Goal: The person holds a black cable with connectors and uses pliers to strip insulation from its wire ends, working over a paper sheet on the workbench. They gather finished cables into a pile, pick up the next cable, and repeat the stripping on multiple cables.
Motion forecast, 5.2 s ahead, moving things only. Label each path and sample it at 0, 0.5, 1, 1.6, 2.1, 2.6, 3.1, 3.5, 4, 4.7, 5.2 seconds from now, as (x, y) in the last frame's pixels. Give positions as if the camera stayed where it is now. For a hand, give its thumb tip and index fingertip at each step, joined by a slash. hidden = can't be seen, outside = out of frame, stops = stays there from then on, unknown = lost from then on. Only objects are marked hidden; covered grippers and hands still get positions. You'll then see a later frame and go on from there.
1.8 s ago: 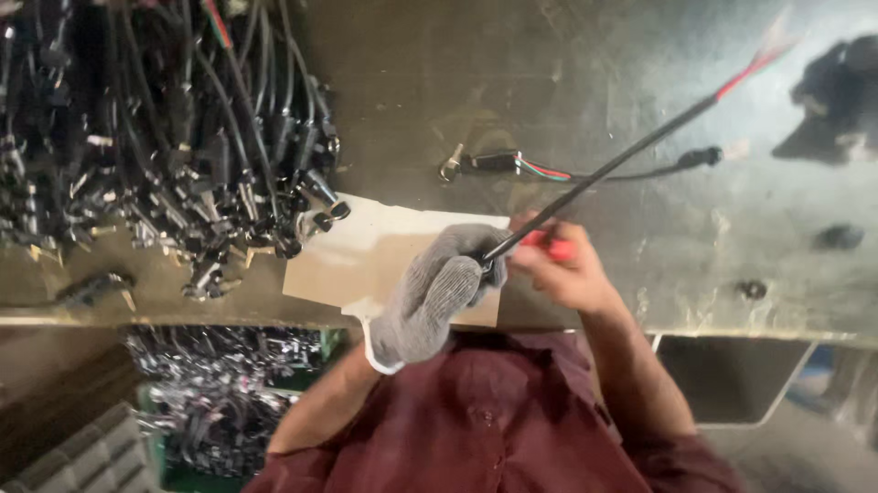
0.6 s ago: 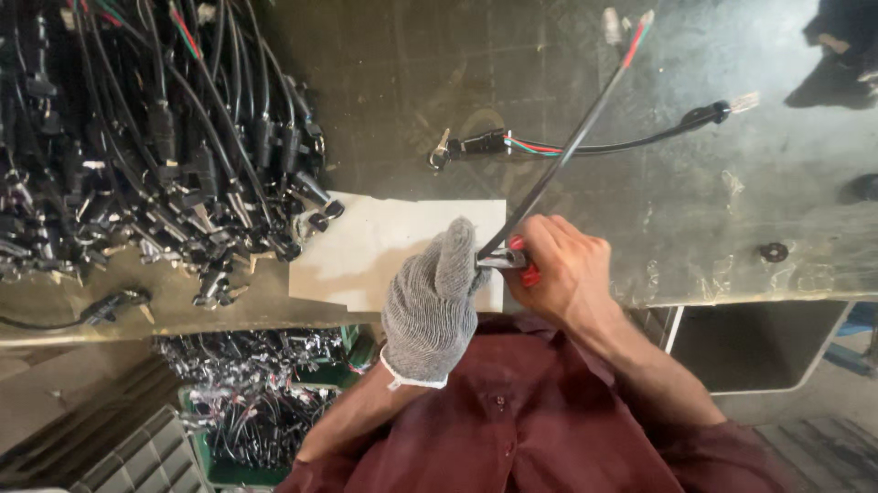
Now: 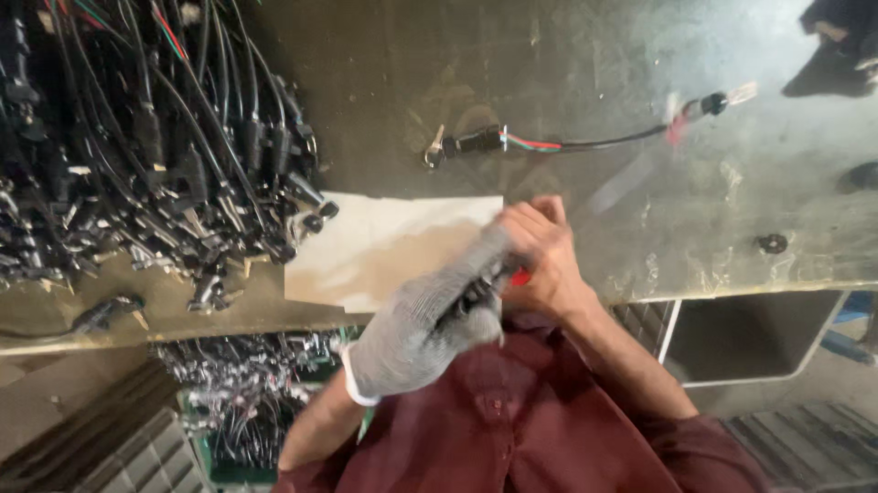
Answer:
black cable with key switch: (583, 219) (518, 176) (378, 136) (184, 81) stops
black cable with key switch: (583, 145) (583, 145) (573, 145) (498, 215) (476, 276) (521, 306) (565, 273) (406, 237) (401, 243) (410, 226) (392, 215)
red-handled pliers: (519, 271) (483, 237) (498, 219) stops
left hand: (497, 322)/(500, 240) (460, 260)/(434, 192) (261, 196)/(142, 180) (492, 286)/(513, 276) (412, 222)/(437, 188) (551, 338)/(558, 313) (503, 308)/(510, 290) (466, 225)/(456, 203) (495, 260)/(473, 211) (493, 270)/(505, 226) (483, 269)/(487, 264)
right hand: (481, 277)/(490, 246) (480, 243)/(488, 223) (498, 183)/(514, 135) (522, 186)/(481, 191) (494, 292)/(487, 272) (581, 309)/(555, 335) (755, 201)/(679, 210) (493, 247)/(479, 216) (509, 250)/(493, 213) (492, 261)/(484, 261) (488, 281)/(456, 255)

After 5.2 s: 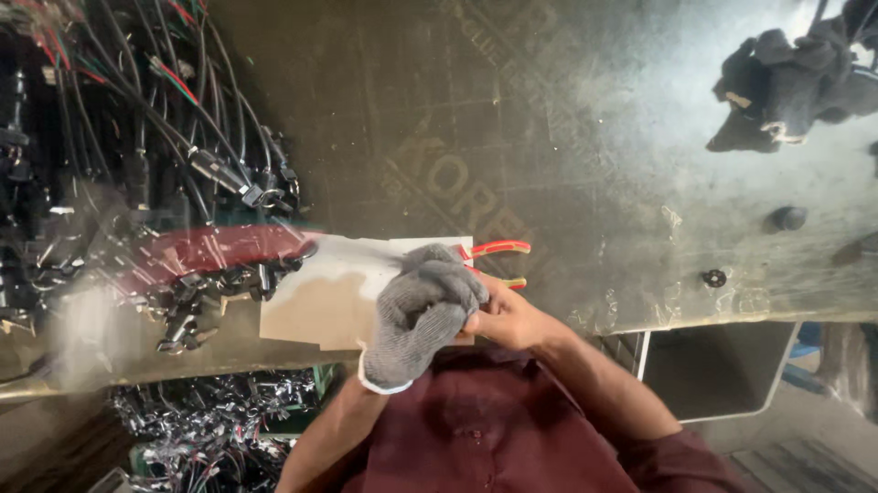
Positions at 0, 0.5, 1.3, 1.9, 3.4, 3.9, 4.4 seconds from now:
black cable with key switch: (368, 257) (375, 171) (503, 200) (500, 200) (155, 112) hidden hidden
red-handled pliers: (475, 260) (454, 263) (483, 283) (487, 289) (477, 230) stops
left hand: (459, 312)/(463, 306) (405, 259)/(415, 231) (431, 305)/(438, 252) (457, 319)/(428, 262) (215, 212)/(159, 173) (448, 74)/outside (460, 77)/outside
right hand: (466, 324)/(436, 297) (449, 298)/(474, 232) (461, 279)/(476, 258) (482, 290)/(486, 267) (455, 221)/(479, 151) unknown

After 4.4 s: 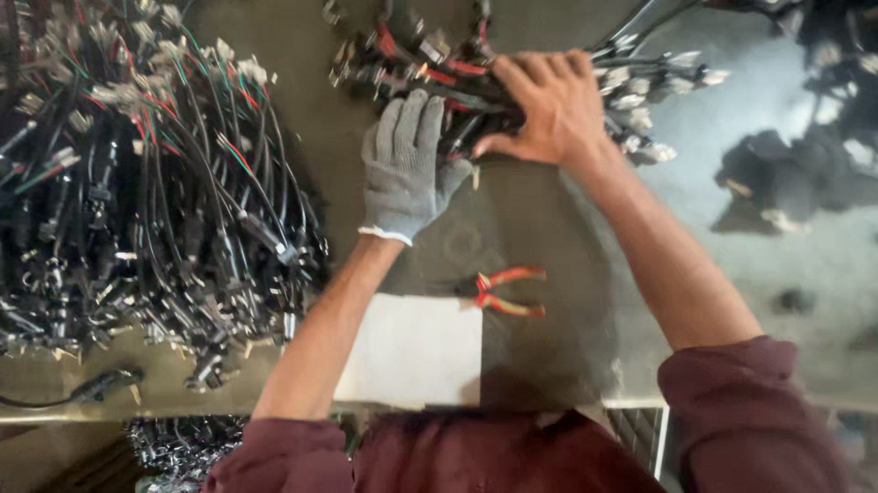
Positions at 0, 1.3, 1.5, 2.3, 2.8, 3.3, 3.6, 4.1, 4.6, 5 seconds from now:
small bunch of black cables: (521, 96) (495, 179) (493, 179) (489, 170) (489, 175) (498, 173) (497, 185) (486, 179) (495, 181) (505, 167)
large pile of black cables: (154, 199) (154, 199) (154, 199) (154, 199) (154, 199) (154, 199) (146, 258) (73, 279) (102, 252) (116, 296)
left hand: (475, 159)/(436, 91) (479, 249)/(456, 188) (477, 256)/(459, 193) (484, 248)/(451, 186) (482, 244)/(442, 187) (451, 260)/(415, 215) (349, 246)/(330, 214) (180, 200)/(182, 193) (149, 221)/(122, 184) (337, 324)/(314, 278)

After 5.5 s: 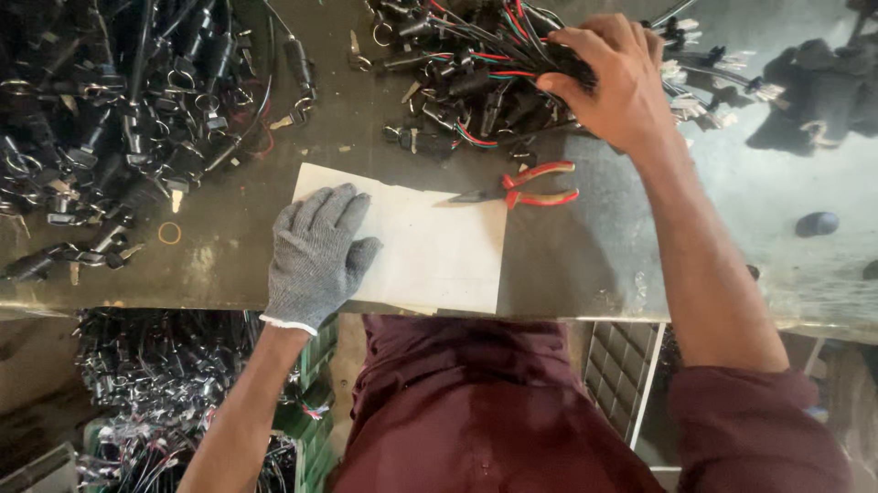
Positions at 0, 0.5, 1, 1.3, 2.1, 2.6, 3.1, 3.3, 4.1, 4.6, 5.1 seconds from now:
small bunch of black cables: (535, 68) (540, 109) stops
black cable with key switch: hidden hidden (537, 177) (533, 244) (492, 316) (598, 375) (455, 202) (369, 245) (418, 243) (413, 253) (447, 211)
left hand: (374, 241)/(362, 199) (377, 246)/(366, 202) (466, 256)/(452, 204) (514, 298)/(524, 283) (446, 284)/(471, 274) (569, 398)/(568, 385) (435, 248)/(463, 226) (451, 255)/(439, 229) (484, 298)/(470, 252) (492, 315)/(501, 267) (488, 286)/(492, 255)

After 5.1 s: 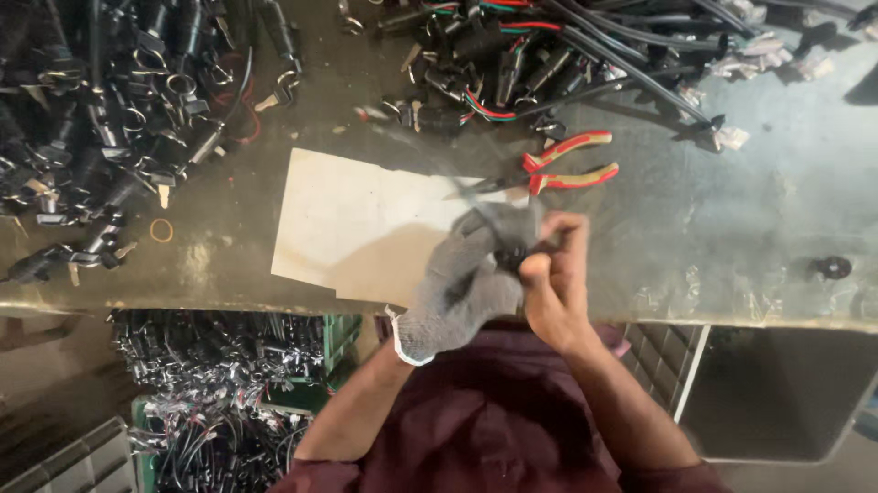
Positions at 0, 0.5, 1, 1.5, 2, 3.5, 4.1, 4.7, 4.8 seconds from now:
red-handled pliers: (535, 173) (537, 194) (541, 270) (545, 271) (551, 291) (553, 209) stops
black cable with key switch: (460, 192) (451, 143) (575, 206) (538, 174) (568, 178) (259, 49) stops
black cable with key switch: hidden hidden hidden hidden hidden hidden (558, 231) (470, 305) (483, 320)
left hand: (508, 279)/(512, 242) (476, 271)/(490, 246) (525, 337)/(499, 243) (516, 317)/(485, 238) (494, 296)/(492, 254) (392, 213)/(317, 139) (536, 312)/(550, 293) (450, 267)/(472, 248) (422, 289)/(458, 267)
right hand: (533, 266)/(529, 236) (531, 223)/(555, 183) (530, 287)/(536, 255) (538, 280)/(544, 249) (542, 292)/(557, 278) unknown

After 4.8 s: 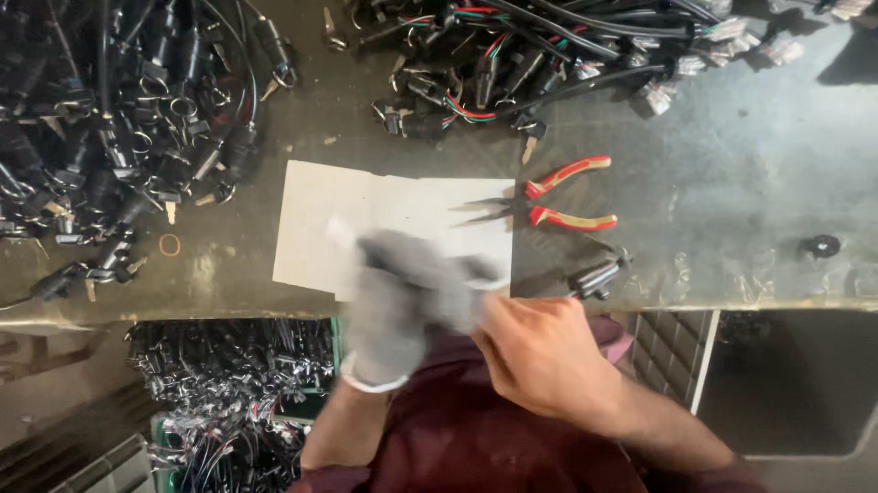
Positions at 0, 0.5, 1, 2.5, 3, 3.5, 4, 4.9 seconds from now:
black cable with key switch: (473, 312) (635, 402) (480, 236) (384, 290) (374, 312) (395, 275) (418, 261) (512, 176)
left hand: (408, 282)/(443, 261) (602, 417)/(600, 386) (456, 276)/(492, 274) (494, 312)/(475, 287) (504, 305)/(482, 287) (494, 284)/(468, 250) (495, 295)/(486, 266) (505, 286)/(516, 269)
right hand: (482, 324)/(487, 312) (741, 404)/(736, 423) (603, 232)/(610, 204) (525, 316)/(510, 275) (519, 301)/(511, 268) (537, 294)/(516, 266) (510, 292)/(496, 283) (526, 298)/(512, 264)

